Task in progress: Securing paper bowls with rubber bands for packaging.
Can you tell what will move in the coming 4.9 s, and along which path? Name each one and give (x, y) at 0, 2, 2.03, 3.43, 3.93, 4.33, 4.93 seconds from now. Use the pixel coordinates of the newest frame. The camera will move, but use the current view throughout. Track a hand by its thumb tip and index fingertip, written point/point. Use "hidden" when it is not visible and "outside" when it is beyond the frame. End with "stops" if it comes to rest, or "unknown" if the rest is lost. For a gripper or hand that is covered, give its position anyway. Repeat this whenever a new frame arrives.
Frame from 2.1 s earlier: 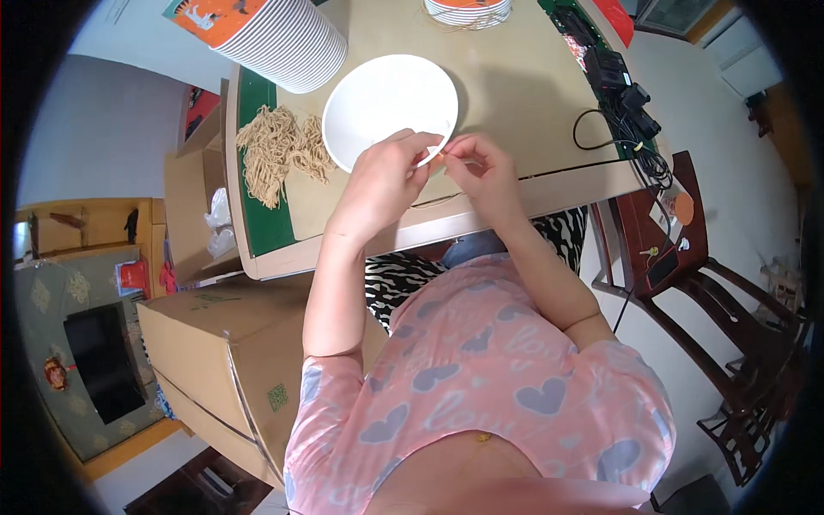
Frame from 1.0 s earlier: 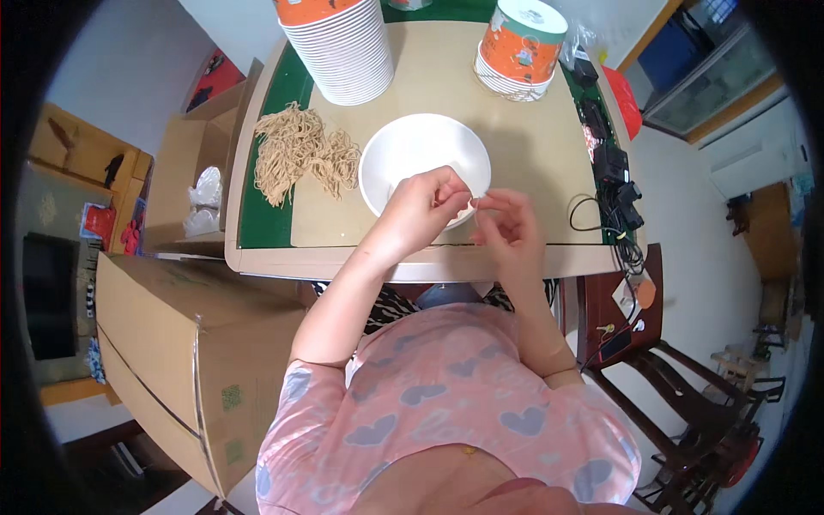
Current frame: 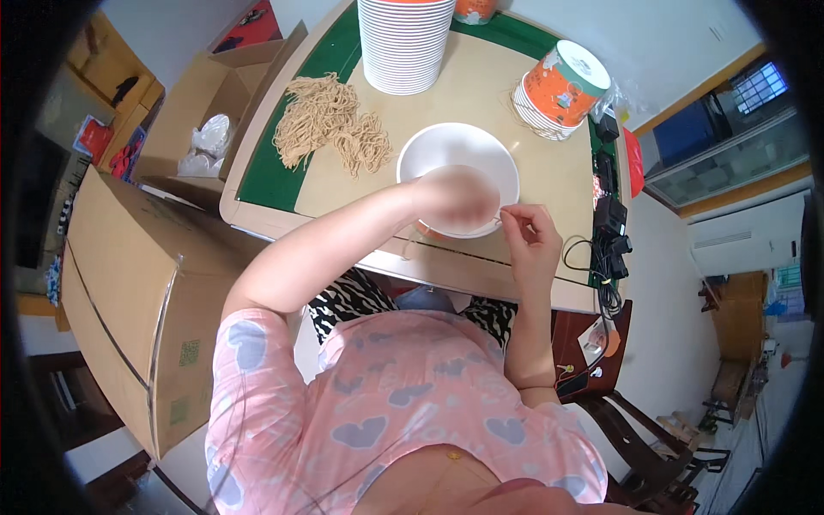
orange paper bucket with white interior: (457, 178) (455, 187) (454, 186) (472, 191) stops
piece of tan twine: (406, 248) (404, 259) (406, 258) (501, 216) stops
left hand: (496, 201)/(489, 212) (497, 223)/(495, 229) (498, 222)/(496, 227) (491, 250)/(495, 244) stops
right hand: (505, 216)/(509, 208) (493, 239)/(496, 234) (495, 239)/(498, 234) (504, 252)/(527, 230) (505, 243)/(521, 225) stops

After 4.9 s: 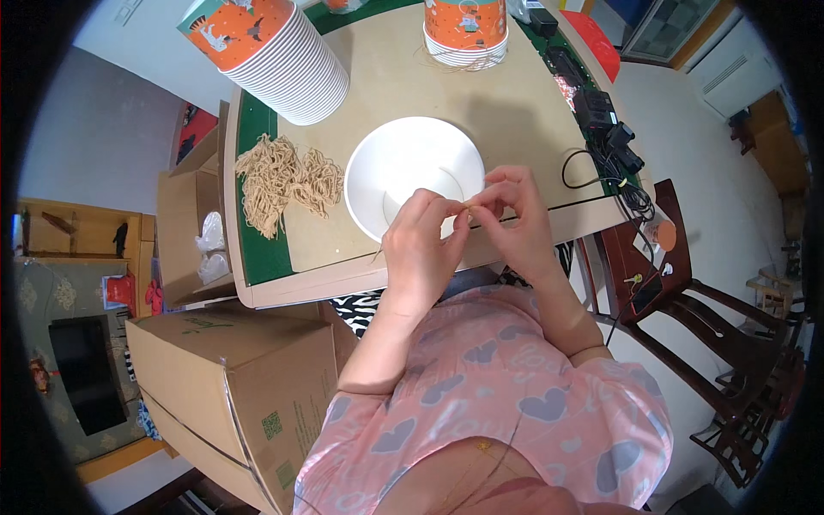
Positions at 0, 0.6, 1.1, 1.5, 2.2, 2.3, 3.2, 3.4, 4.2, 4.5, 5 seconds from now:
orange paper bucket with white interior: (415, 179) (414, 178) (410, 178) (412, 175) (415, 176) (413, 177) (410, 179) (411, 178) (402, 178) (396, 179) (420, 159)
piece of tan twine: (455, 183) (452, 205) (452, 185) (451, 178) (458, 186) (457, 185) (445, 204) (448, 200) (444, 186) (463, 203) (433, 165)
left hand: (462, 218)/(456, 213) (445, 213)/(441, 210) (444, 212)/(440, 209) (437, 214)/(434, 196) (447, 225)/(444, 216) (446, 226)/(441, 215) (422, 212)/(428, 202) (425, 212)/(428, 210) (445, 215)/(441, 207) (443, 203)/(439, 199) (381, 210)/(383, 200)
right hand: (476, 208)/(488, 181) (465, 218)/(468, 204) (459, 212)/(460, 206) (457, 216)/(454, 197) (462, 217)/(466, 197) (462, 218)/(465, 197) (451, 218)/(452, 211) (451, 218)/(453, 212) (476, 211)/(479, 204) (478, 211)/(482, 206) (494, 121)/(490, 113)

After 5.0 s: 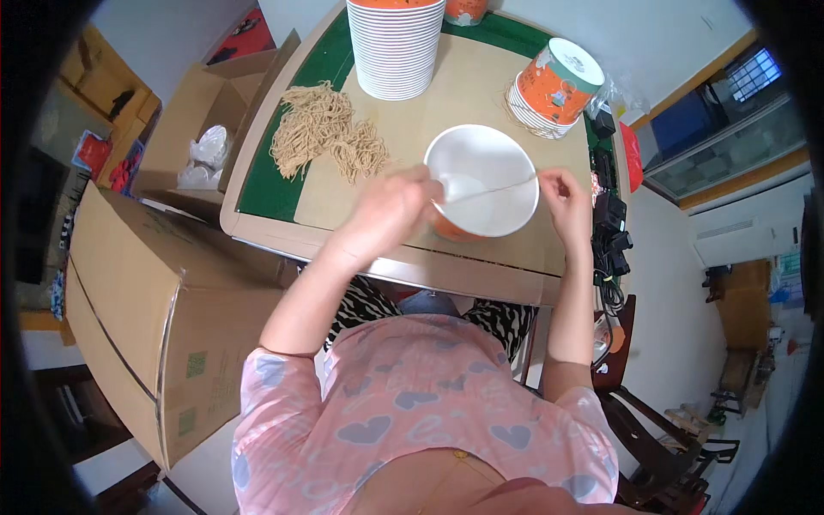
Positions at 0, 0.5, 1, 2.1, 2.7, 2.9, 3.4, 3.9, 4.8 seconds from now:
orange paper bucket with white interior: (480, 183) (486, 178) (485, 174) (488, 160) (479, 158) (480, 158) (481, 159) (472, 160) (472, 160)
piece of tan twine: (484, 193) (472, 175) (472, 167) (474, 189) (501, 199) (496, 213) (502, 198) (496, 202) (491, 197)
left hand: (429, 207)/(435, 199) (431, 207)/(446, 199) (439, 215)/(460, 187) (463, 230)/(469, 220) (484, 203)/(486, 204) (486, 204)/(486, 201) (488, 207)/(490, 196) (476, 247)/(486, 232) (483, 247)/(475, 252)
right hand: (542, 184)/(542, 177) (514, 237)/(516, 225) (475, 248)/(470, 244) (542, 224)/(544, 212) (515, 267)/(532, 255) (487, 306)/(482, 308) (506, 243)/(510, 232) (517, 257)/(527, 244) (488, 256)/(491, 251)

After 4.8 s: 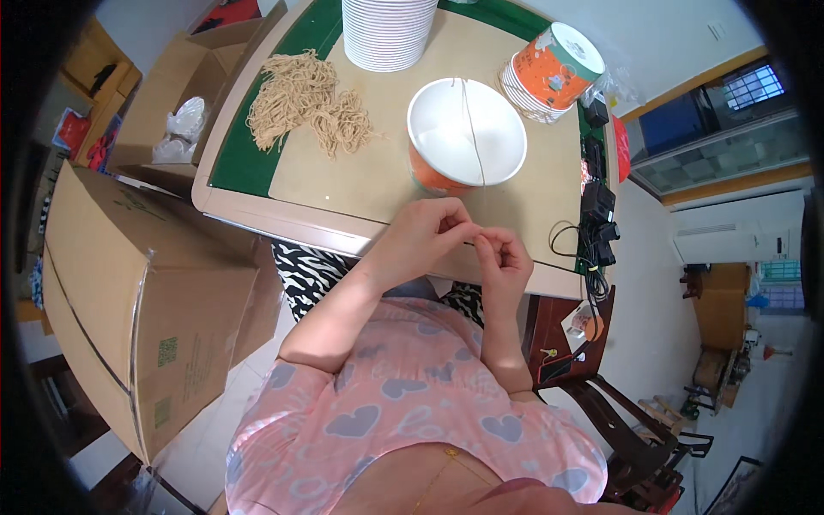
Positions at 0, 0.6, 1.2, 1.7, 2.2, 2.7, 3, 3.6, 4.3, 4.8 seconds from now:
piece of tan twine: (483, 176) (484, 175) (454, 129) (450, 130) (447, 127) (460, 202) (461, 203) (468, 142) (443, 173) (442, 140)
left hand: (472, 228)/(464, 233) (470, 229)/(470, 227) (473, 174)/(484, 177) (472, 180)/(482, 181) (474, 181)/(477, 186) (479, 168)/(479, 169) (473, 169)/(480, 164) (495, 214)/(501, 198) (460, 229)/(463, 223) (464, 195)/(469, 194)
right hand: (476, 238)/(479, 233) (475, 238)/(481, 233) (490, 201)/(489, 200) (483, 199)/(482, 196) (484, 196)/(480, 193) (495, 191)/(507, 175) (505, 197)/(515, 184) (519, 227)/(529, 215) (480, 236)/(481, 231) (472, 212)/(471, 212)

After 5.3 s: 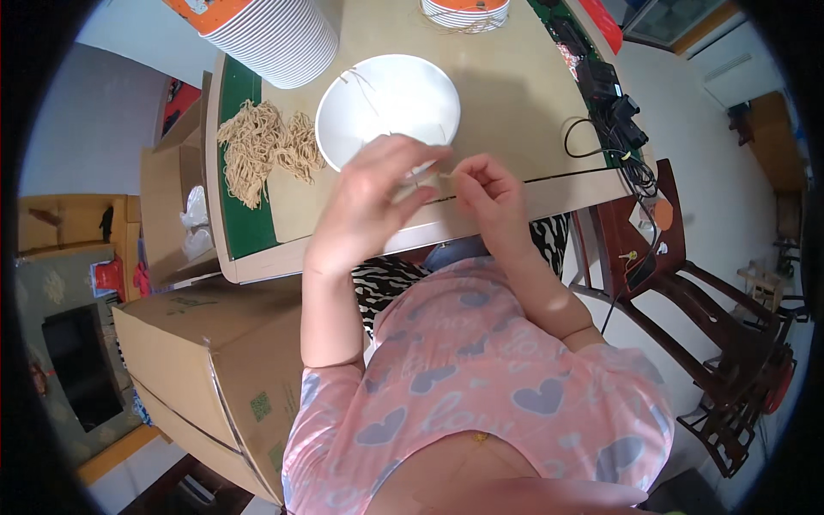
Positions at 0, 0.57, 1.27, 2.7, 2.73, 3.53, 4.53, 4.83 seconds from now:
orange paper bucket with white interior: (388, 115) (388, 115) (388, 115) (387, 119) (387, 119) (360, 123) (359, 139) (366, 142)
piece of tan twine: (381, 122) (398, 141) (396, 139) (377, 124) (376, 124) (356, 128) (350, 143) (348, 136)
left hand: (427, 183)/(438, 154) (432, 202)/(430, 194) (429, 195)/(421, 190) (422, 161)/(424, 156) (424, 162)/(423, 159) (420, 139)/(419, 138) (432, 143)/(430, 140) (444, 131)/(434, 154)
right hand: (459, 173)/(457, 175) (439, 208)/(443, 198) (445, 200)/(441, 193) (434, 170)/(432, 169) (435, 170)/(433, 169) (443, 155)/(451, 119) (453, 139)/(454, 107) (446, 142)/(448, 112)

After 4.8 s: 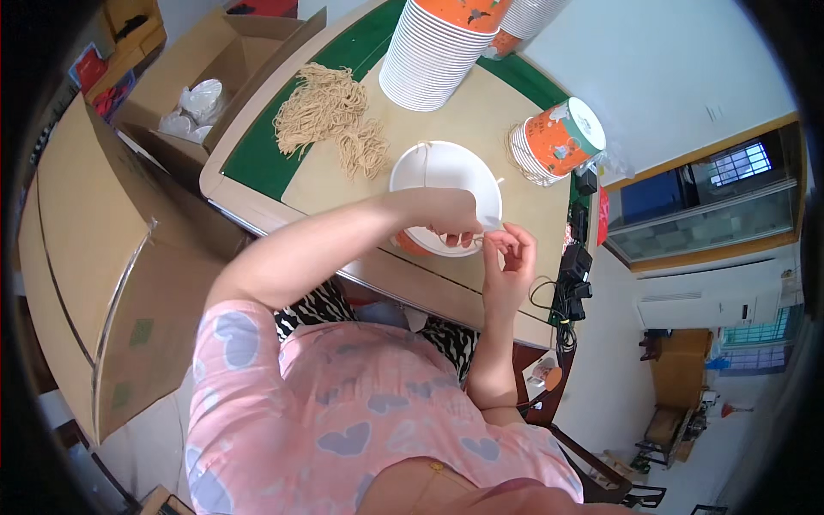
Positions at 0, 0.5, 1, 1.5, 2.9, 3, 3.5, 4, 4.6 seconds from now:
orange paper bucket with white interior: (444, 198) (440, 207) (448, 214) (451, 206) (454, 207) stops
piece of tan twine: (425, 180) (434, 251) (425, 178) (432, 190) (434, 202) stops
left hand: (490, 233)/(465, 241) (477, 248)/(460, 254) (465, 258)/(455, 242) (486, 261)/(477, 259) (475, 261)/(473, 254) (473, 262)/(471, 255) (468, 264)/(469, 257) (469, 282)/(471, 279) (474, 276)/(469, 271)
right hand: (487, 241)/(505, 225) (469, 248)/(484, 237) (461, 257)/(469, 253) (482, 267)/(499, 262) (481, 268)/(507, 249) (478, 272)/(506, 251) (462, 282)/(471, 279) (483, 270)/(483, 268) (477, 276)/(481, 264)

